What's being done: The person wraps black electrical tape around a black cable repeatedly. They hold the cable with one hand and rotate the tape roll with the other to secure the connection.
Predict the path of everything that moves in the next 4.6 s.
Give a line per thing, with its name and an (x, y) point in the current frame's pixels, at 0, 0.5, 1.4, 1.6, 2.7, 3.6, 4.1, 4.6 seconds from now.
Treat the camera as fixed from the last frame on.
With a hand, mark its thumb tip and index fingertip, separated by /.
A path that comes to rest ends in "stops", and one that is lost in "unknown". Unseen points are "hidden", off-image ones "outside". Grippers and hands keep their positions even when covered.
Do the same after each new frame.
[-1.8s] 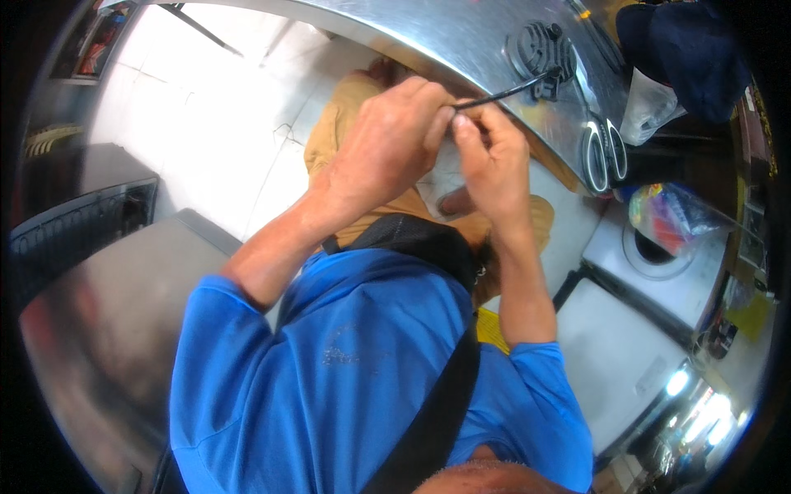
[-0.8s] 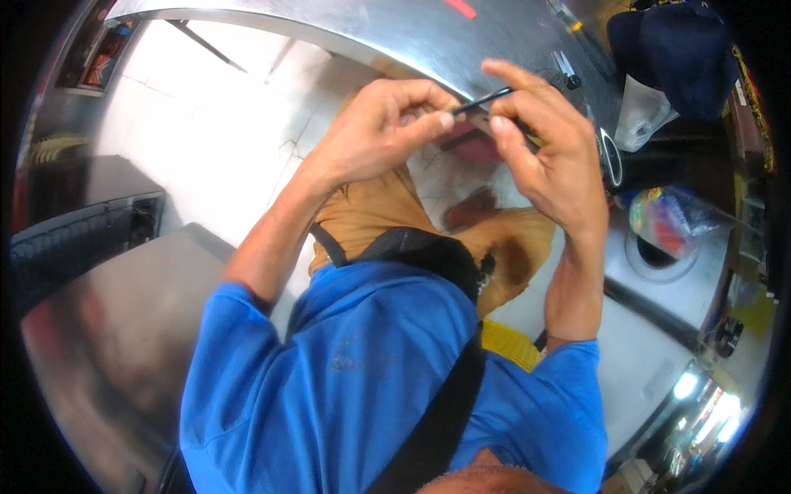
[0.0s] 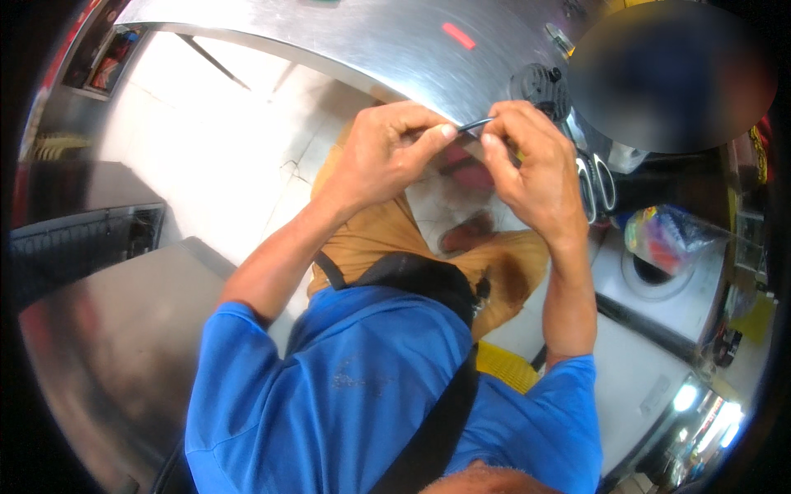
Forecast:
black coiled cable: (534, 84) (544, 74) (545, 76) (541, 109) (532, 110) (527, 117) stops
black electrical tape roll: (513, 154) (533, 134) (541, 163) (488, 206) (470, 168) (463, 181) (457, 180) (475, 176)
left hand: (449, 132)/(450, 131) (420, 141)/(430, 140) (460, 154)/(462, 155) (463, 146)/(469, 158) (449, 151)/(452, 138) (445, 170)/(444, 139) (445, 168)/(447, 139) (437, 166)/(443, 143)
right hand: (490, 136)/(499, 134) (511, 124)/(514, 122) (522, 149)/(516, 129) (501, 201)/(479, 189) (486, 128)/(477, 145) (450, 188)/(449, 164) (450, 183)/(448, 172) (451, 168)/(445, 163)

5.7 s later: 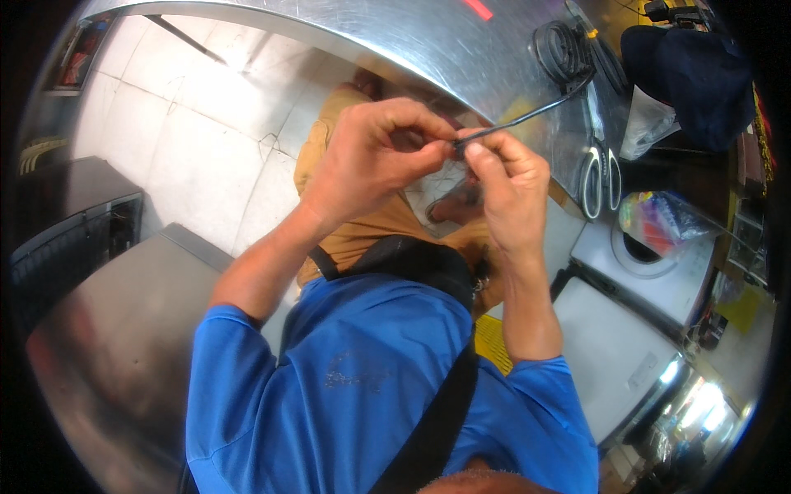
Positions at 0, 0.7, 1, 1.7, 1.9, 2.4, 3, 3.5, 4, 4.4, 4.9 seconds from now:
black coiled cable: (546, 107) (549, 108) (549, 109) (551, 103) (551, 105) (548, 100) (559, 107) (572, 48) (500, 113) (547, 105) (542, 108)
black electrical tape roll: hidden hidden hidden (468, 151) (484, 166) (487, 164) (498, 170) (457, 99) (430, 77) (452, 145) (455, 144)
left hand: (446, 148)/(450, 139) (459, 132)/(456, 136) (458, 139)/(458, 136) (442, 142)/(443, 132) (441, 144)/(441, 136) (443, 141)/(440, 135) (446, 133)/(424, 130) (447, 143)/(447, 133) (451, 127)/(451, 110) (453, 129)/(453, 127) (437, 133)/(442, 114)
right hand: (469, 149)/(456, 143) (463, 147)/(456, 146) (469, 152)/(459, 145) (461, 153)/(456, 145) (457, 149)/(455, 145) (459, 147)/(456, 141) (485, 198)/(502, 179) (427, 53)/(464, 96) (498, 85)/(510, 105) (414, 165)/(434, 92) (445, 153)/(441, 131)

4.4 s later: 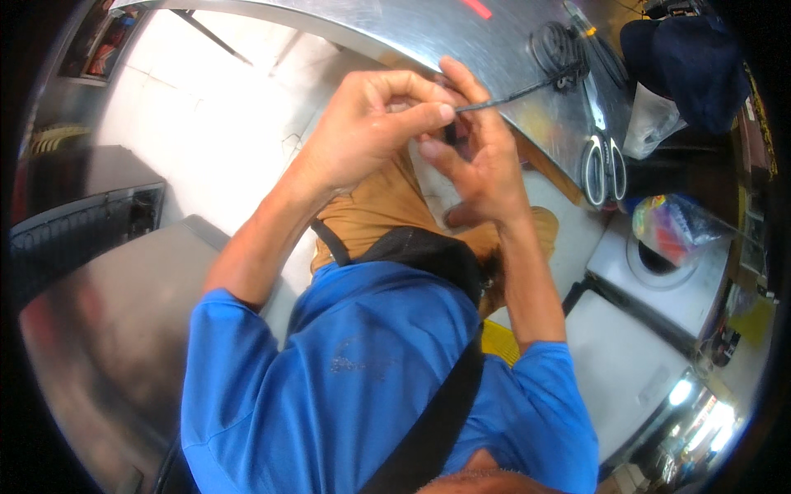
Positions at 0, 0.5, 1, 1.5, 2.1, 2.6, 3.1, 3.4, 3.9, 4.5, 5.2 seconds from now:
black coiled cable: (538, 86) (537, 94) (537, 95) (531, 94) (533, 96) (546, 69) (546, 46) (555, 48) (530, 82) (518, 78) (518, 86)
black electrical tape roll: (455, 128) (459, 129) (465, 138) (468, 141) (472, 154) (485, 106) (444, 71) (442, 68) (445, 79) (435, 132) (447, 150)
left hand: (453, 109)/(455, 110) (441, 118)/(446, 101) (436, 127)/(439, 116) (427, 125)/(432, 121) (434, 124)/(436, 116) (438, 119)/(424, 116) (433, 118)/(442, 97) (432, 106)/(433, 90) (426, 114)/(424, 115) (418, 113)/(420, 111) (415, 129)/(406, 139)
right hand: (420, 145)/(439, 83) (448, 135)/(447, 120) (449, 140)/(446, 126) (451, 131)/(446, 132) (448, 152)/(449, 139) (473, 133)/(482, 122) (419, 60)/(450, 74) (420, 41)/(455, 60) (413, 142)/(445, 75) (413, 144)/(442, 136) (423, 152)/(445, 126)

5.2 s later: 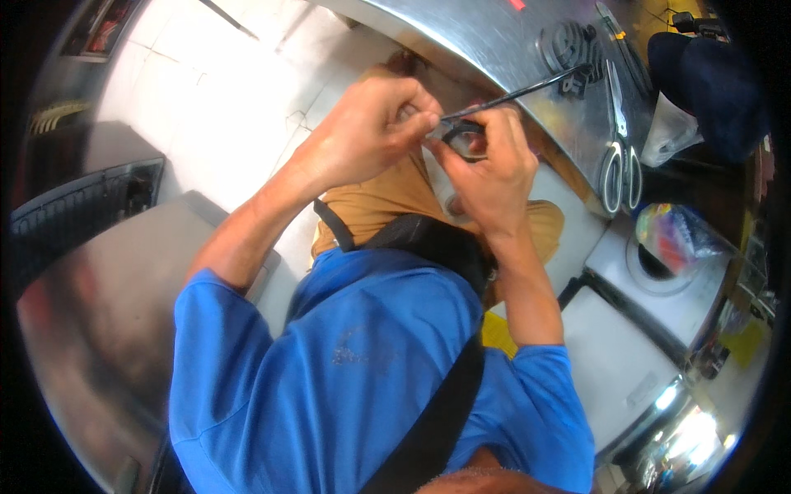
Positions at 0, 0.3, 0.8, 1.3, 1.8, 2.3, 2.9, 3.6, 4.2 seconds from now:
black coiled cable: (546, 83) (548, 91) (550, 101) (552, 99) (553, 99) (555, 96) (576, 75) (584, 49) (552, 81)
black electrical tape roll: (466, 141) (462, 143) (469, 138) (474, 135) (471, 142) (486, 155) (514, 121) (458, 69) (469, 130)
left hand: (434, 117)/(424, 126) (442, 120)/(432, 127) (442, 124)/(438, 123) (443, 117)/(444, 111) (452, 124)/(443, 126) (461, 121)/(459, 120) (459, 120)/(458, 105) (455, 118)/(466, 99) (455, 105)/(459, 104)
right hand: (440, 141)/(466, 116) (436, 154)/(461, 130) (449, 138)/(454, 112) (456, 128)/(457, 123) (469, 130)/(454, 133) (465, 146)/(461, 136) (495, 123)/(505, 130) (438, 16)/(493, 55) (437, 130)/(458, 77)

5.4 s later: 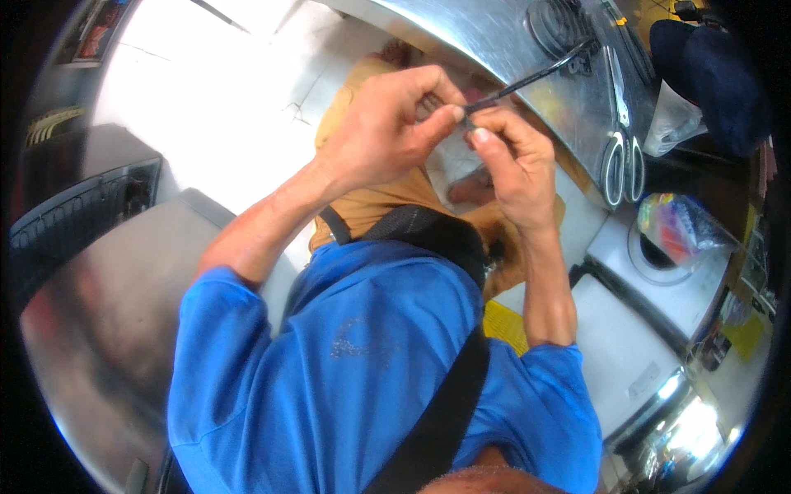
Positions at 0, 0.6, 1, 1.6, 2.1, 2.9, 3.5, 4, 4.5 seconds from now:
black coiled cable: (546, 72) (563, 84) (595, 48) (569, 37) (548, 66) (550, 72) (539, 55) (570, 39) (580, 39)
black electrical tape roll: (477, 133) (518, 153) (469, 16) (460, 132) (462, 118) (472, 118) (465, 134) (522, 93) (448, 9)
left hand: (462, 111)/(452, 112) (457, 97)/(438, 86) (451, 105)/(446, 95) (448, 90)/(438, 87) (457, 97)/(449, 110) (447, 94)/(440, 96) (443, 86)/(443, 92) (448, 85)/(431, 78) (441, 93)/(446, 72)
right hand: (474, 131)/(471, 131) (491, 140)/(502, 130) (473, 4)/(497, 20) (465, 99)/(490, 73) (425, 126)/(439, 79) (457, 108)/(454, 109) (463, 120)/(451, 118) (515, 79)/(518, 92) outside/(474, 8)

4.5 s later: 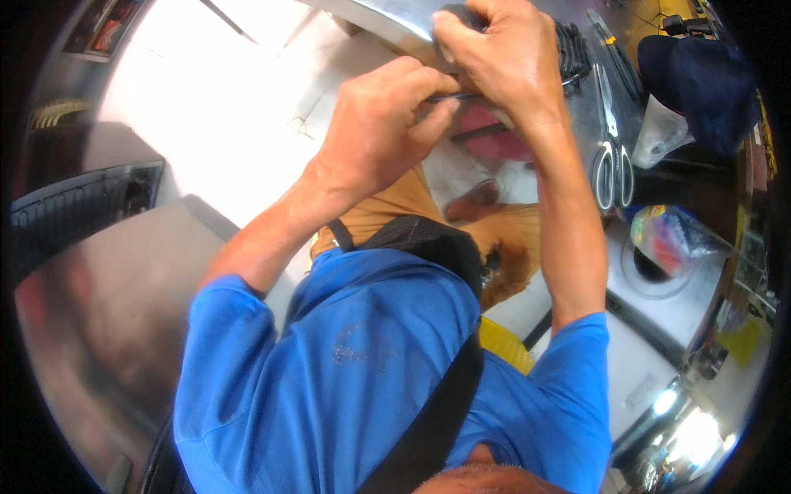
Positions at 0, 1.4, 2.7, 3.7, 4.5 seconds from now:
black coiled cable: (569, 56) (540, 80) (563, 50) (546, 93) (539, 80)
black electrical tape roll: (455, 30) (477, 127) (512, 83) (499, 142) (465, 116)
left hand: (446, 104)/(451, 86) (448, 101)/(446, 98) (445, 100)/(440, 94) (467, 105)/(461, 100) (461, 89)/(453, 95)
right hand: (456, 9)/(477, 29) (460, 114)/(458, 114) (493, 71)/(508, 85) (479, 140)/(498, 108) (468, 106)/(453, 92)

